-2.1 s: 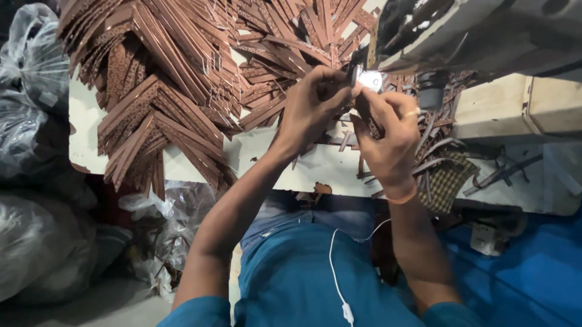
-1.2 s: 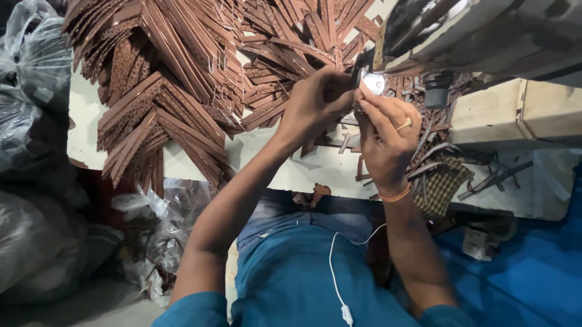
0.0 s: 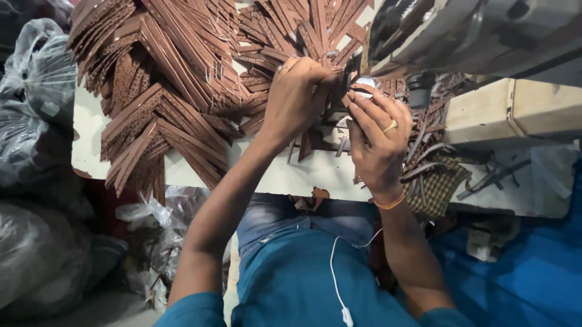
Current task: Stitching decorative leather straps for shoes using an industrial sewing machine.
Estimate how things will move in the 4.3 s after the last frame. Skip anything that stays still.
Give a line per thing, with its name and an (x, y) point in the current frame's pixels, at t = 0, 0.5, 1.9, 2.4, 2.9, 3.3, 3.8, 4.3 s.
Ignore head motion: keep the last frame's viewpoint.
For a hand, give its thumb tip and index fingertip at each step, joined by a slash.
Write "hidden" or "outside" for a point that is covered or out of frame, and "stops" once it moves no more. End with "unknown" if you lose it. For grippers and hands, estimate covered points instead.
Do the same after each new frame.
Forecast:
brown V-shaped leather strap with center strip: (344, 89) (339, 84) (338, 71) (339, 74) (342, 63) (338, 86) stops
thin brown leather strip with gray backing: hidden hidden hidden hidden hidden hidden (352, 154) (322, 167)
left hand: (330, 76)/(330, 74) (329, 86)/(333, 91) (337, 98)/(342, 79) (332, 81)/(342, 86) (330, 66)/(333, 75) (314, 128)/(310, 122) (345, 168)/(345, 151) (308, 149)/(313, 143)

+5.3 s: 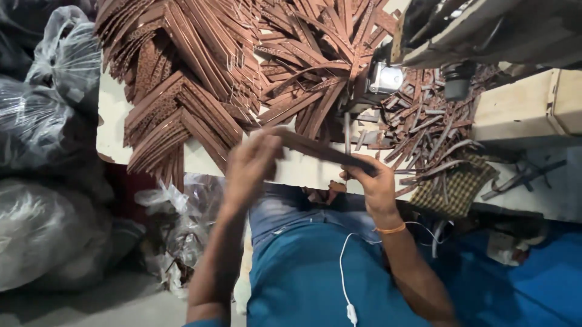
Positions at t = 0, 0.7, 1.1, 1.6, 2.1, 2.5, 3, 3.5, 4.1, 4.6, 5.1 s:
thin brown leather strip with gray backing: (347, 145) (349, 143) (344, 139) (367, 158) (365, 158) (367, 161) (368, 159) (372, 152) (365, 130) (368, 93) (359, 94)
brown V-shaped leather strap: (284, 136) (347, 151) (343, 137) (362, 168) (362, 169) (362, 174) (363, 175) (365, 174) (358, 148) (366, 100) (361, 87)
left hand: (274, 140)/(279, 130) (347, 157)/(350, 152) (341, 143)/(342, 137) (354, 170)/(359, 159) (356, 180)/(357, 165) (356, 184)/(358, 168) (356, 182)/(355, 170) (363, 182)/(356, 173) (355, 153)/(348, 143) (366, 103)/(352, 90) (359, 89)/(352, 80)
right hand: (349, 166)/(347, 160) (352, 170)/(349, 154) (349, 182)/(348, 175) (365, 170)/(366, 163) (370, 163)/(368, 157) (371, 162)/(373, 156) (371, 156)/(382, 144) (377, 148)/(394, 138) (363, 161)/(363, 154) (364, 126)/(385, 90) (362, 111)/(371, 80)

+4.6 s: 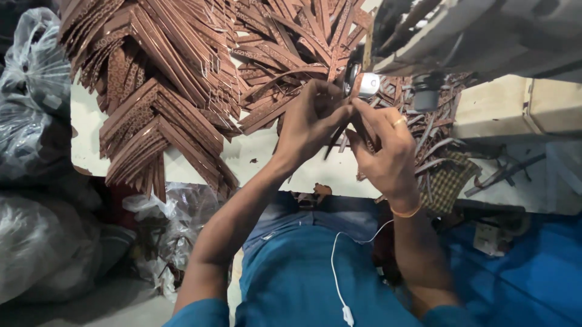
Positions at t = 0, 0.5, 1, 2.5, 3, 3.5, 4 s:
brown V-shaped leather strap: (351, 105) (345, 93) (345, 89) (346, 84) (341, 82) (341, 74) (345, 90)
left hand: (351, 108)/(337, 95) (344, 94)/(336, 85) (343, 92)/(335, 84) (344, 89)/(336, 63) (339, 100)/(334, 88) (332, 64)/(329, 64) (345, 123)/(343, 94)
right hand: (350, 132)/(368, 96) (347, 117)/(354, 87) (344, 113)/(350, 86) (365, 107)/(354, 85) (357, 117)/(359, 97) (343, 120)/(349, 96) (373, 115)/(369, 94)

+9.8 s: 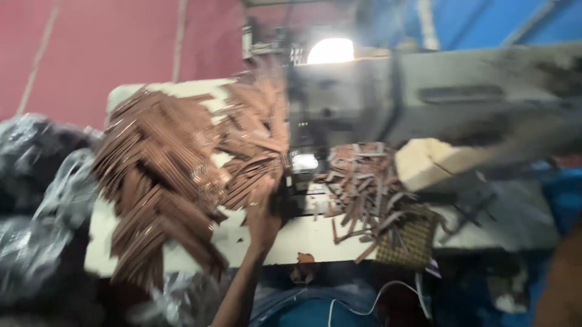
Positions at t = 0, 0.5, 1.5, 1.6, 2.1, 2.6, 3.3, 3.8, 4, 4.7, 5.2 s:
thin brown leather strip with gray backing: hidden hidden (342, 218) (327, 229) (318, 233) (312, 241) (303, 241) (310, 246) (310, 246) (307, 236) (315, 233)
brown V-shaped leather strap: hidden hidden (164, 227) (164, 227) (164, 227) (164, 227) (164, 227) (164, 227) (163, 231) (259, 234) (310, 238)
left hand: (272, 198)/(265, 180) (274, 199)/(265, 180) (301, 225)/(299, 214) (309, 223)/(315, 218) (304, 256)/(307, 251) (207, 245)/(208, 239) (301, 243)/(302, 242) (198, 243)/(200, 234) (163, 240)/(158, 234) (259, 240)/(264, 232) (308, 244)/(315, 236)

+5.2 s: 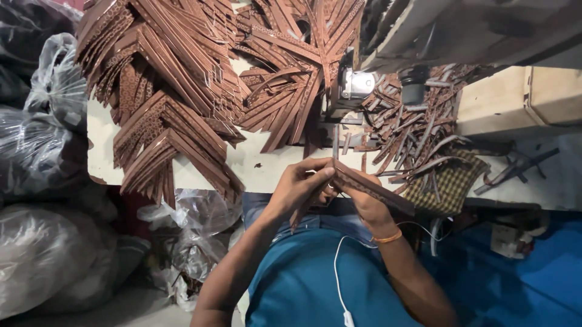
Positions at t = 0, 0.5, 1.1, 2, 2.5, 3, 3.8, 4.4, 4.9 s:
thin brown leather strip with gray backing: (336, 159) (333, 157) (330, 154) (350, 166) (349, 171) (351, 166) (347, 163) (355, 117) (340, 97)
brown V-shaped leather strap: (335, 164) (334, 162) (329, 149) (346, 183) (345, 184) (348, 182) (343, 180) (346, 140) (339, 90)
left hand: (329, 170)/(337, 163) (332, 169)/(338, 162) (326, 157)/(331, 150) (342, 189)/(345, 179) (341, 193)/(344, 180) (341, 187)/(339, 181) (339, 186)/(335, 180) (343, 142)/(334, 132) (337, 94)/(329, 81)
right hand: (339, 182)/(333, 166) (338, 182)/(333, 166) (340, 193)/(336, 186) (354, 167)/(352, 160) (352, 170)/(355, 161) (355, 159)/(367, 151) (353, 155)/(364, 147) (349, 155)/(355, 138) (344, 112)/(352, 87)

